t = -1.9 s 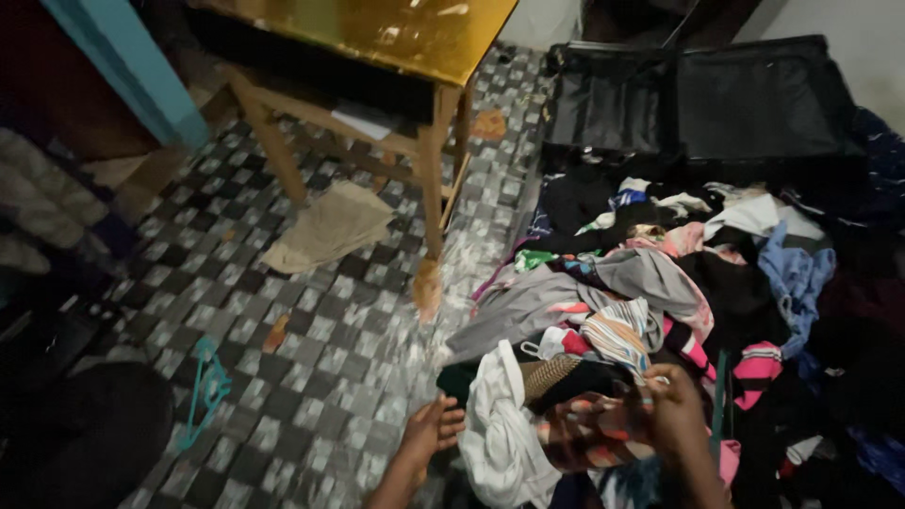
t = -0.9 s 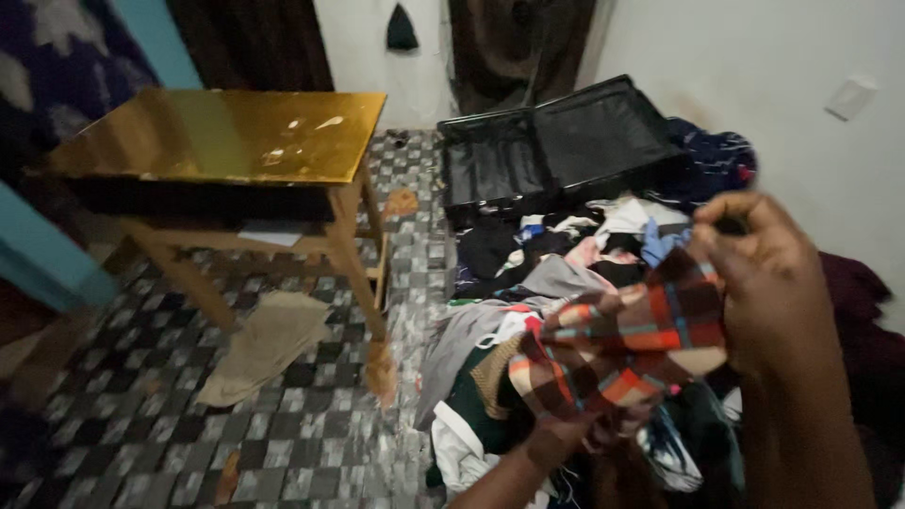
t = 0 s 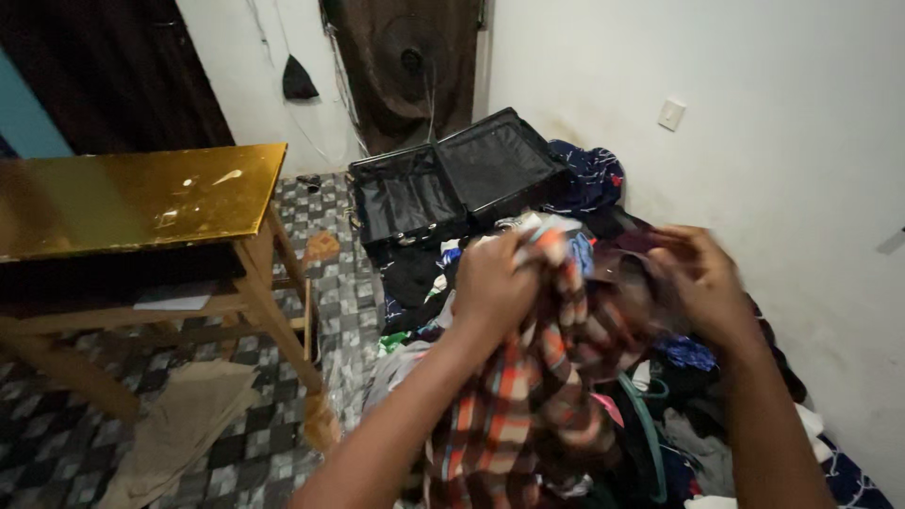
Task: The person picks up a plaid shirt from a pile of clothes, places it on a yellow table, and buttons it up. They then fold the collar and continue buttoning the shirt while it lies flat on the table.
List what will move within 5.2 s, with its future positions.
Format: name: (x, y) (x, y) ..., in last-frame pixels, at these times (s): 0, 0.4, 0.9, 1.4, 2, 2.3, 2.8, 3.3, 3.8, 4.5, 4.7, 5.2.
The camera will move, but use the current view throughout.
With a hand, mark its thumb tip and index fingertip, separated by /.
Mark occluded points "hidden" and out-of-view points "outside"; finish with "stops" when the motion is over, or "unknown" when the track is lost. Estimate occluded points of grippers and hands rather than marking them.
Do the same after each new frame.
brown and orange plaid shirt: (544, 375) (508, 395) (483, 353) (548, 227) (484, 285) (244, 342) outside outside (77, 239) (71, 169) (85, 176) (156, 181)
teal plastic hanger: (643, 424) (607, 456) (583, 439) (577, 446) (387, 329) (63, 350) outside outside outside (117, 121) (139, 139) (207, 147)
left hand: (535, 253)/(531, 238) (534, 248)/(537, 227) (431, 320)/(405, 263) outside/(515, 395) (428, 352)/(396, 318) (142, 365)/(164, 347) outside outside outside outside outside/(10, 128) outside
right hand: (653, 258)/(659, 232) (529, 331)/(535, 317) (554, 225)/(537, 218) outside outside outside outside outside (132, 168)/(134, 153) (112, 72)/(120, 71) (128, 91)/(142, 105) (201, 101)/(210, 110)

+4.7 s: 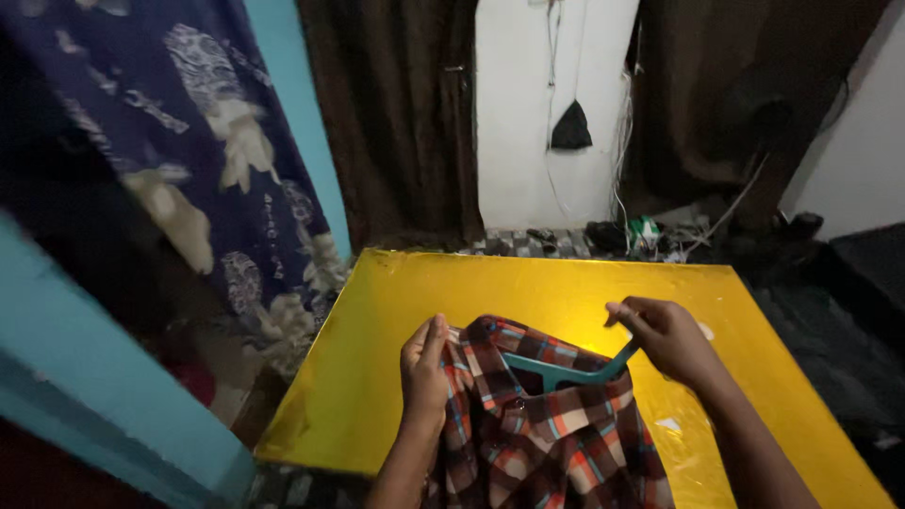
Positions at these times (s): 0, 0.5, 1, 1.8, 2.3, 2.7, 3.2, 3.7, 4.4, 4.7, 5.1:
brown and orange plaid shirt: (537, 445) (557, 404) (537, 382) (535, 419) (531, 416) (528, 421) (538, 343) (541, 360) (543, 359) (541, 334) (540, 337)
teal plastic hanger: (601, 375) (649, 373) (599, 333) (554, 302) (550, 311) (551, 305) hidden hidden hidden hidden hidden
left hand: (436, 315)/(450, 344) (336, 284)/(348, 299) (508, 307)/(483, 303) (489, 325)/(482, 305) (439, 425)/(399, 409) (415, 397)/(405, 395) (418, 233)/(405, 219) (449, 385)/(432, 388) (387, 315)/(384, 322) (426, 293)/(408, 275) (420, 373)/(401, 366)
right hand: (611, 303)/(613, 319) (665, 301)/(670, 315) (616, 245)/(627, 256) (526, 325)/(532, 320) (636, 416)/(669, 397) (646, 392)/(665, 380) (687, 246)/(701, 231) (645, 415)/(688, 410) (734, 347)/(740, 346) (670, 313)/(694, 301) (622, 422)/(625, 405)

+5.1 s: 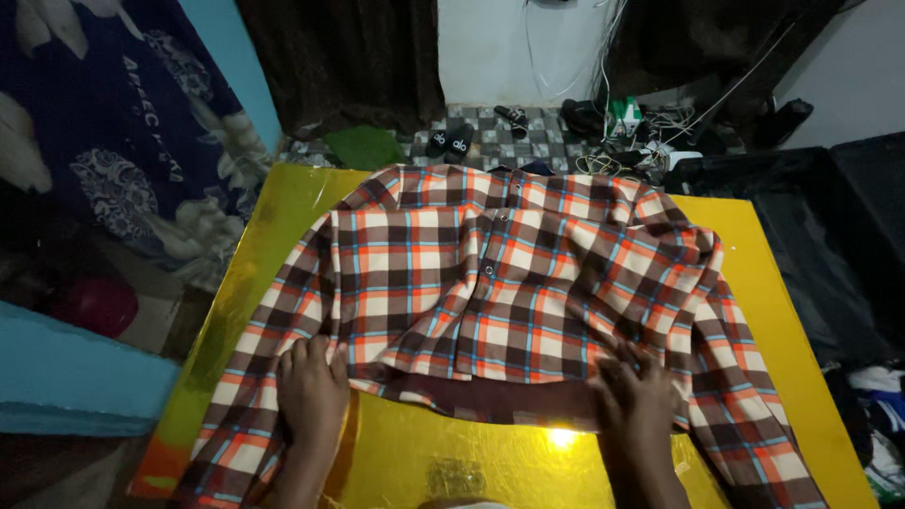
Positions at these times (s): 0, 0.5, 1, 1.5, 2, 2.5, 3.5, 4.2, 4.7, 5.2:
brown and orange plaid shirt: (502, 290) (497, 301) (506, 312) (506, 320) (508, 318) (501, 317) (501, 315) (497, 315) (497, 321) (494, 323)
left hand: (346, 342)/(322, 333) (316, 375)/(300, 367) (282, 437)/(285, 435) (450, 388)/(444, 376) (511, 388)/(498, 381) (509, 400)/(505, 391) (503, 358)/(507, 370) (496, 367)/(505, 376) (502, 404)/(481, 365) (504, 386)/(491, 365)
right hand: (598, 389)/(604, 368) (586, 409)/(584, 362) (685, 416)/(679, 397) (579, 387)/(571, 362) (534, 398)/(530, 393) (535, 410)/(532, 406) (523, 369)/(516, 355) (517, 386)/(515, 369) (537, 420)/(539, 360) (512, 392)/(511, 372)

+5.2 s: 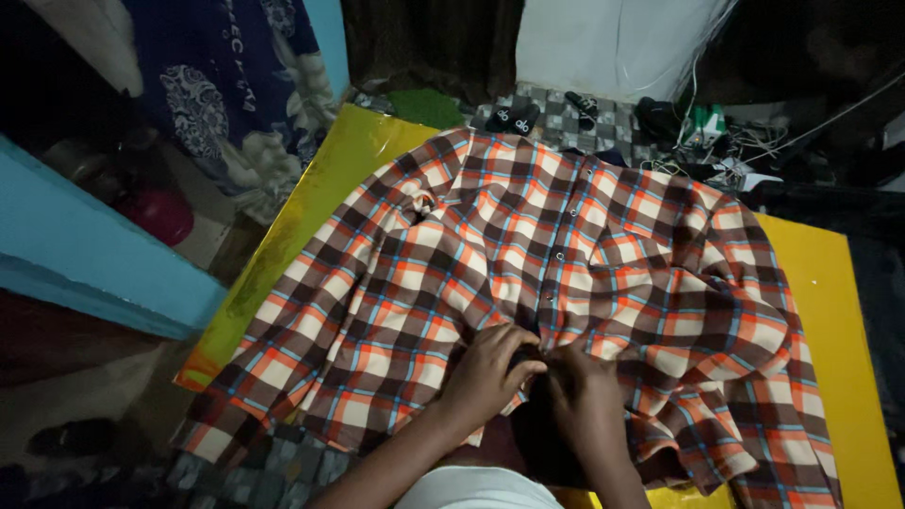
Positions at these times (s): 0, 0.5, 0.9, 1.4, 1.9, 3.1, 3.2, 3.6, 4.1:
left hand: (544, 368)/(534, 345) (531, 364)/(525, 358) (528, 358)/(527, 349) (528, 342)/(519, 347) (526, 366)/(516, 354) (546, 336)/(550, 325) (551, 342)/(553, 327) (565, 334)/(556, 344) (558, 315)/(537, 333)
right hand: (549, 376)/(552, 356) (547, 379)/(549, 375) (544, 375)/(546, 372) (531, 353)/(536, 346) (647, 378)/(656, 361) (566, 357)/(575, 356) (568, 352)/(576, 349) (564, 339)/(572, 332) (557, 344)/(564, 316)

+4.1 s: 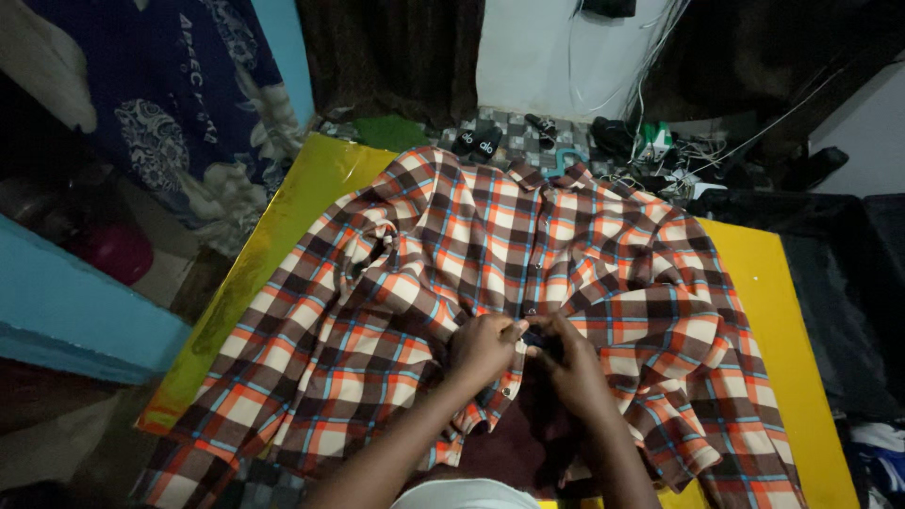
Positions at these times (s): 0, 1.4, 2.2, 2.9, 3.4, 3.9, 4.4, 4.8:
brown and orange plaid shirt: (520, 308) (516, 314) (515, 313) (512, 312) (504, 335) (507, 328) stops
teal plastic hanger: (559, 170) (559, 181) (554, 184) (546, 179) (548, 189) stops
left hand: (526, 321)/(508, 340) (535, 353)/(523, 326) (530, 326)/(519, 333) (513, 319)/(511, 325) (503, 361)/(484, 309) (531, 347)/(523, 323) (506, 344)/(510, 334) (529, 343)/(519, 340)
right hand: (526, 349)/(532, 322) (542, 349)/(548, 340) (531, 341)/(539, 328) (616, 337)/(622, 330) (544, 402)/(547, 345) (535, 353)/(538, 343) (525, 369)/(528, 357) (540, 350)/(537, 338)

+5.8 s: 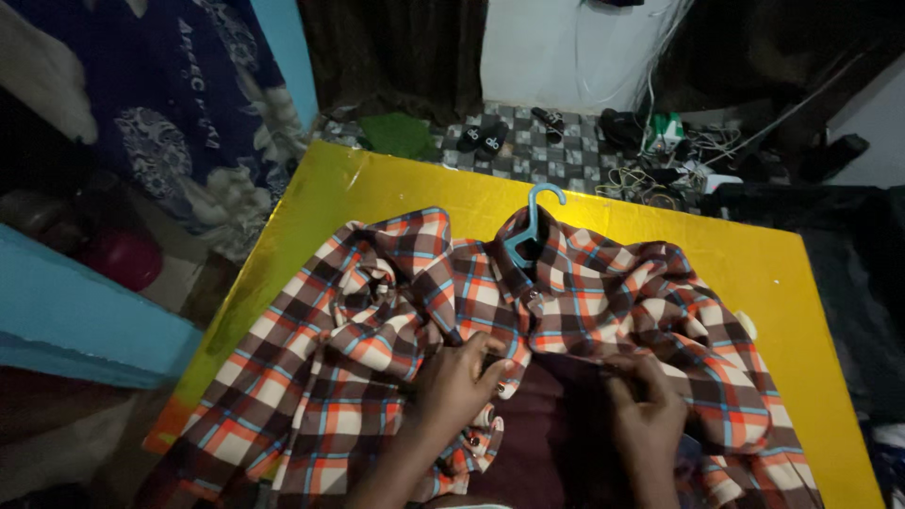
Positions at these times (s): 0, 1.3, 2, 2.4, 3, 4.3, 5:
brown and orange plaid shirt: (509, 353) (509, 352) (509, 361) (501, 361) (497, 361) (493, 367) (500, 368)
left hand: (515, 361)/(500, 346) (527, 338)/(528, 322) (533, 319)/(515, 330) (519, 330)/(508, 335) (517, 341)/(505, 334) (523, 347)/(511, 327) (502, 328)/(505, 310)
right hand: (610, 376)/(610, 360) (545, 340)/(545, 339) (525, 344)/(538, 334) (597, 347)/(594, 339) (517, 342)/(526, 326) (535, 327)/(539, 322) (620, 295)/(618, 299)

